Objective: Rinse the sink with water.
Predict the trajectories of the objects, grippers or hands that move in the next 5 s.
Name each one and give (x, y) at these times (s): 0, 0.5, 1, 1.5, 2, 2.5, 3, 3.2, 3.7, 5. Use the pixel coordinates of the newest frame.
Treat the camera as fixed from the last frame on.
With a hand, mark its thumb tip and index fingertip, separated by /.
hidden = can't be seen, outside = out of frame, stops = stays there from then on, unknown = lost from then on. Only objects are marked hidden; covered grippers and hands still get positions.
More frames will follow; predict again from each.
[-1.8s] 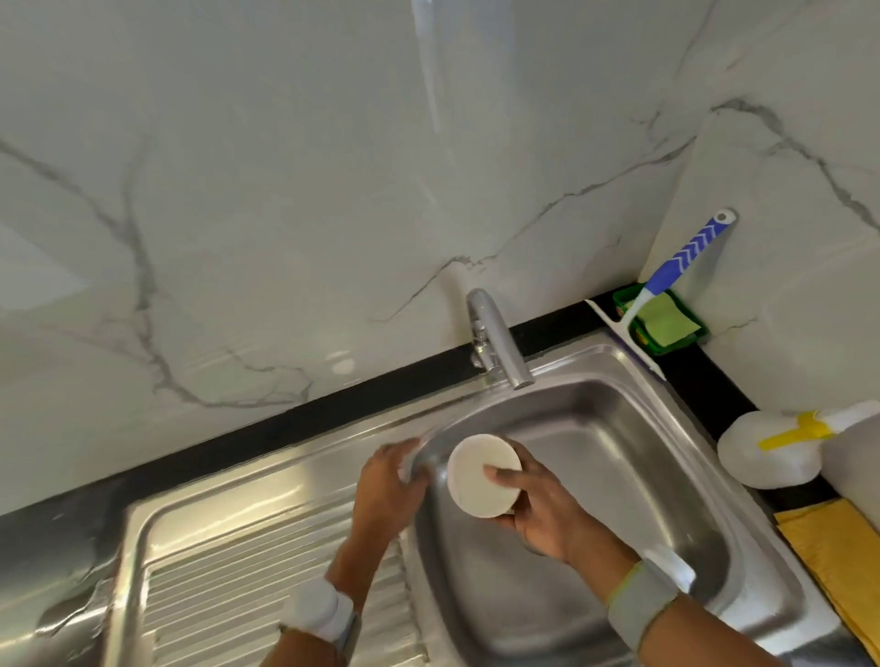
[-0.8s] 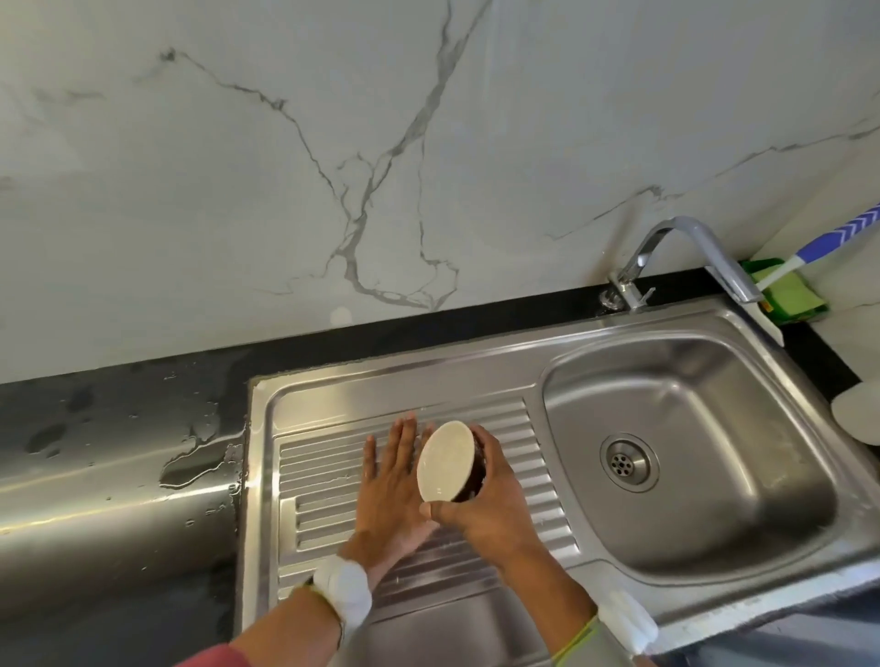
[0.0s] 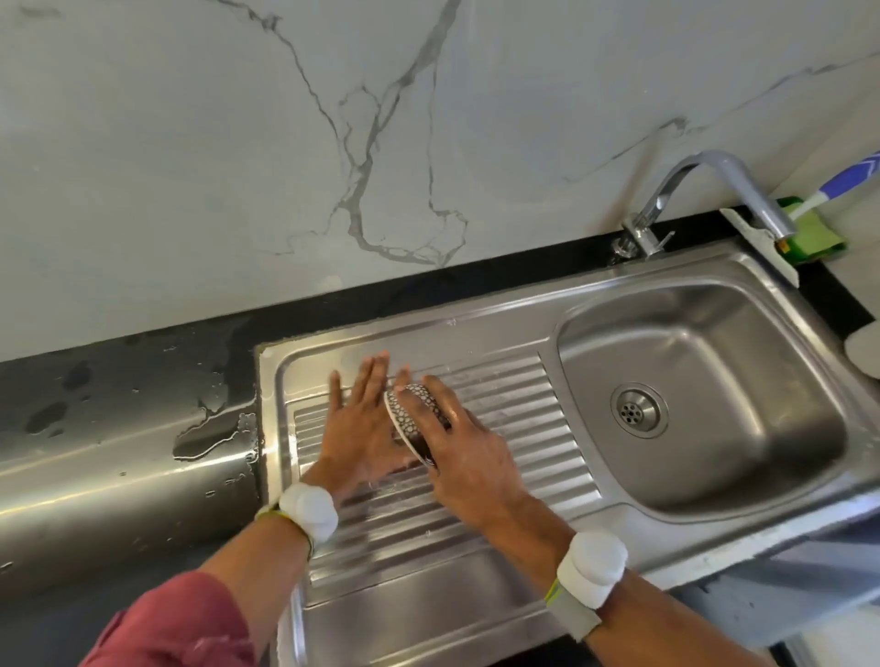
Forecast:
patterned cup with white inside: (417, 419) (592, 457) (721, 440) (763, 448) (863, 405) (819, 390) (745, 303) (733, 296) (725, 305) (659, 337)
chrome faucet handle: (652, 245) (652, 245) (652, 245) (652, 245) (652, 245) (652, 245) (647, 234) (642, 238) (633, 254) (623, 262)
left hand: (425, 441)/(404, 371) (457, 558)/(449, 461) (704, 488)/(652, 478) (633, 595)/(634, 542) unknown
right hand: (429, 465)/(404, 384) (604, 499)/(595, 422) (711, 494)/(730, 405) (752, 496)/(777, 409) (838, 450)/outside (791, 417)/(815, 359) (737, 331)/(744, 292) (718, 325)/(733, 283) (715, 333)/(721, 290) (692, 322)/(661, 322)

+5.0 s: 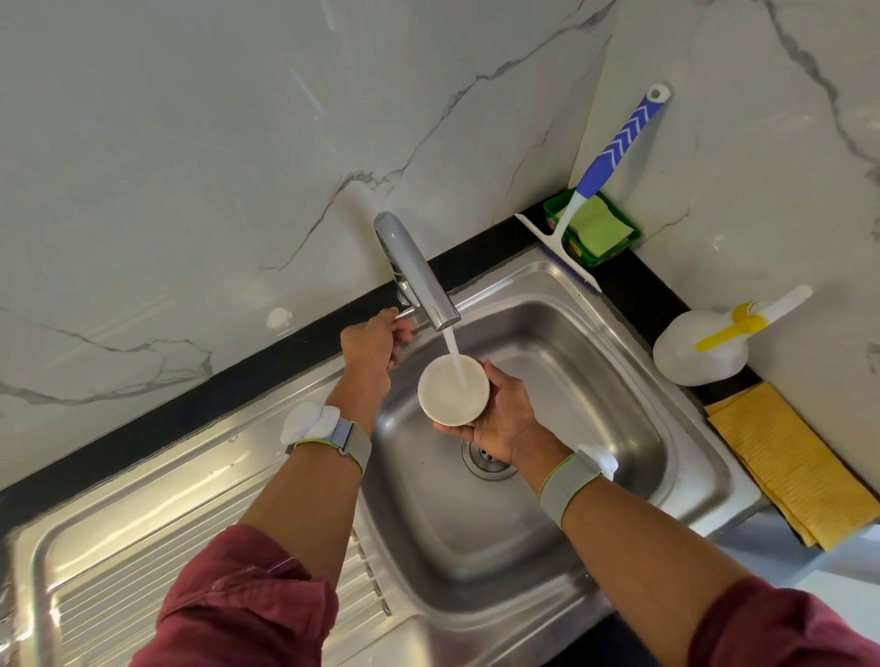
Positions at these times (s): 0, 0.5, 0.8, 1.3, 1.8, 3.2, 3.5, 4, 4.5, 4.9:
patterned cup with white inside: (454, 391) (449, 396) (393, 536) (349, 663) (533, 572) (576, 417) (565, 390) (575, 374) (635, 285) (645, 284)
chrome faucet handle: (407, 311) (417, 291) stops
left hand: (394, 318)/(406, 330) (397, 320)/(406, 328) outside/(258, 635) outside/(383, 623) (528, 625)/(506, 608) (469, 466)/(481, 441) (472, 459)/(472, 438) (585, 431)/(583, 400) (641, 322)/(633, 309) (637, 317)/(639, 307)
right hand: (482, 367)/(457, 371) (469, 371)/(446, 378) (401, 503)/(383, 506) (359, 631)/(338, 623) (549, 570)/(535, 550) (570, 414)/(569, 391) (589, 365)/(581, 362) (633, 333)/(596, 354) (616, 409)/(618, 386) (623, 406)/(621, 393)

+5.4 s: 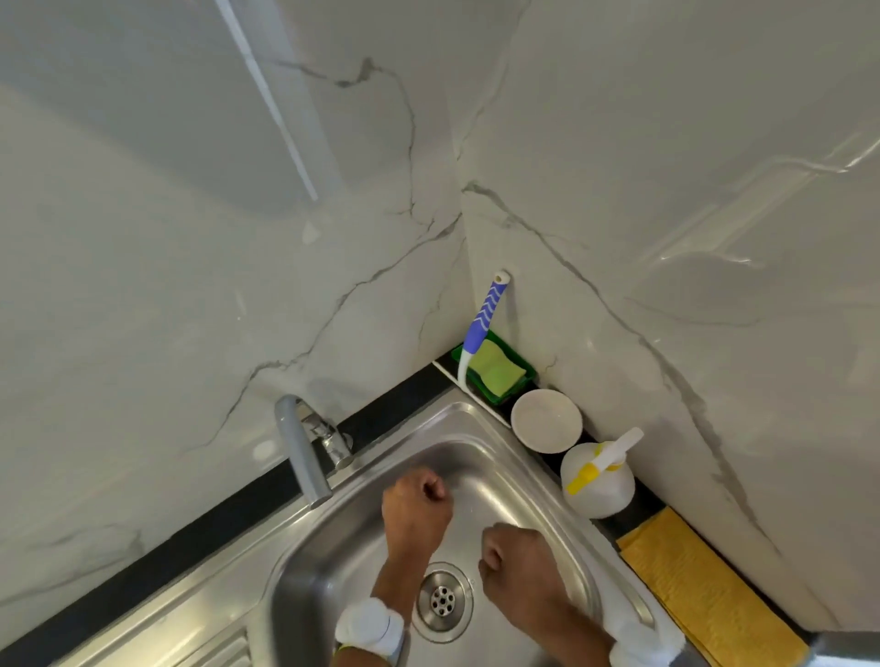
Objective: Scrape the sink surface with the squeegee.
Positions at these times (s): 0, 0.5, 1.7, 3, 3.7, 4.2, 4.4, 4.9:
white squeegee with blue handle: (469, 351) (469, 351) (416, 378) (468, 585) (485, 572) outside outside (253, 449)
left hand: (452, 501)/(453, 482) (286, 481)/(280, 465) (329, 496)/(303, 444) (327, 495)/(300, 446) (323, 493)/(295, 444) (314, 529)/(301, 465) (128, 514)/(135, 471) outside
right hand: (492, 576)/(486, 564) (458, 342)/(452, 327) (426, 442)/(427, 382) (479, 629)/(458, 562) (498, 646)/(488, 563) outside outside (242, 522)/(238, 468)

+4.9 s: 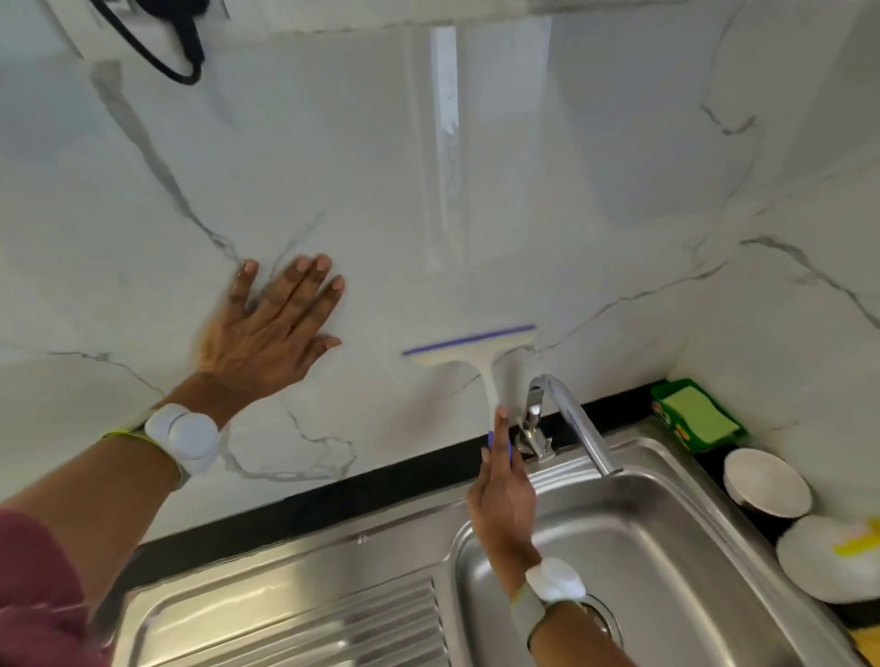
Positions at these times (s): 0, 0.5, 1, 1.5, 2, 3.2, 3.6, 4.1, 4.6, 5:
white squeegee with blue handle: (495, 413) (425, 406) (321, 495) (283, 537) outside (251, 560) (435, 473) (403, 473) (190, 553) (402, 494)
left hand: (329, 330)/(324, 274) (310, 322)/(319, 277) (220, 352)/(242, 317) (108, 341)/(80, 286) outside outside/(71, 661) outside/(78, 657) outside/(81, 654) outside/(74, 659) outside/(76, 660)
right hand: (486, 471)/(502, 422) (423, 449)/(436, 402) (319, 530)/(331, 475) (284, 572)/(291, 520) outside (301, 585)/(275, 540) (443, 511)/(447, 469) (406, 501)/(412, 471) (186, 588)/(194, 551) (408, 525)/(421, 488)

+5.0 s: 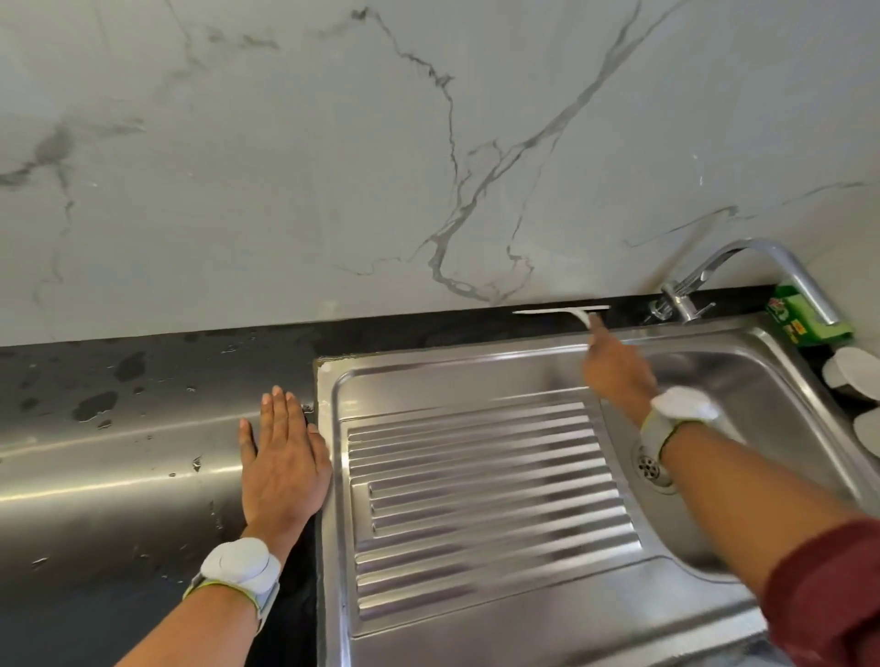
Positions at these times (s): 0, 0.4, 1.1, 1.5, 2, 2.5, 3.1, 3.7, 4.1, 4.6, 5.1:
white squeegee with blue handle: (586, 319) (568, 389) (626, 337) (595, 406) (513, 429) (596, 641) (374, 319) (618, 314) (431, 243) (655, 311) (643, 297)
left hand: (306, 426)/(283, 397) (307, 430)/(286, 401) (309, 421)/(286, 391) (314, 425)/(291, 396) (310, 417)/(290, 390) (317, 427)/(294, 394) (341, 406)/(317, 357) (340, 405)/(322, 363) (342, 415)/(336, 385) (329, 413)/(333, 395) (325, 403)/(327, 394)
right hand: (598, 344)/(600, 318) (574, 405)/(570, 367) (636, 345)/(645, 357) (598, 417)/(607, 404) (517, 483)/(519, 413) outside/(613, 615) (420, 341)/(390, 315) (626, 329)/(611, 291) (459, 251)/(457, 236) (659, 311)/(655, 328) (651, 308)/(642, 316)

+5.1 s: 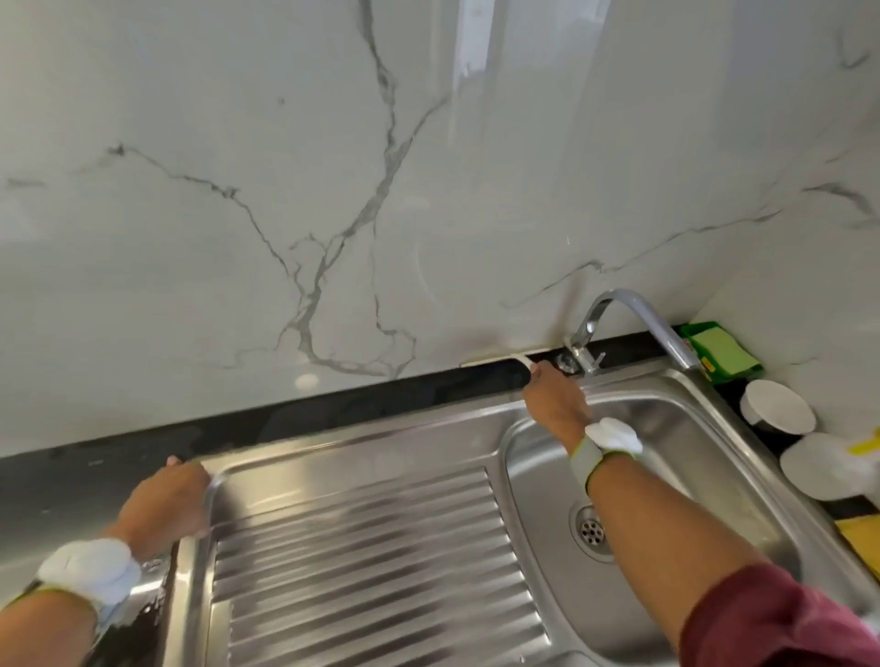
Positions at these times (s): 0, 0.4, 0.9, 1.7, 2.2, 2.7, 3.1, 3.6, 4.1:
white squeegee with blue handle: (529, 364) (510, 362) (505, 495) (465, 547) outside outside (455, 499) (427, 572) outside
left hand: (193, 520)/(199, 509) (195, 531)/(202, 505) (197, 547)/(195, 504) (184, 584)/(183, 512) (183, 580)/(177, 517) (181, 575)/(174, 516) (184, 576)/(189, 494) (182, 547)/(181, 499) (177, 575)/(172, 512)
right hand: (536, 376)/(535, 383) (534, 372)/(527, 374) (492, 513)/(496, 467) (502, 617)/(474, 537) outside/(489, 663) outside (462, 540)/(446, 476) (453, 628)/(432, 568) outside

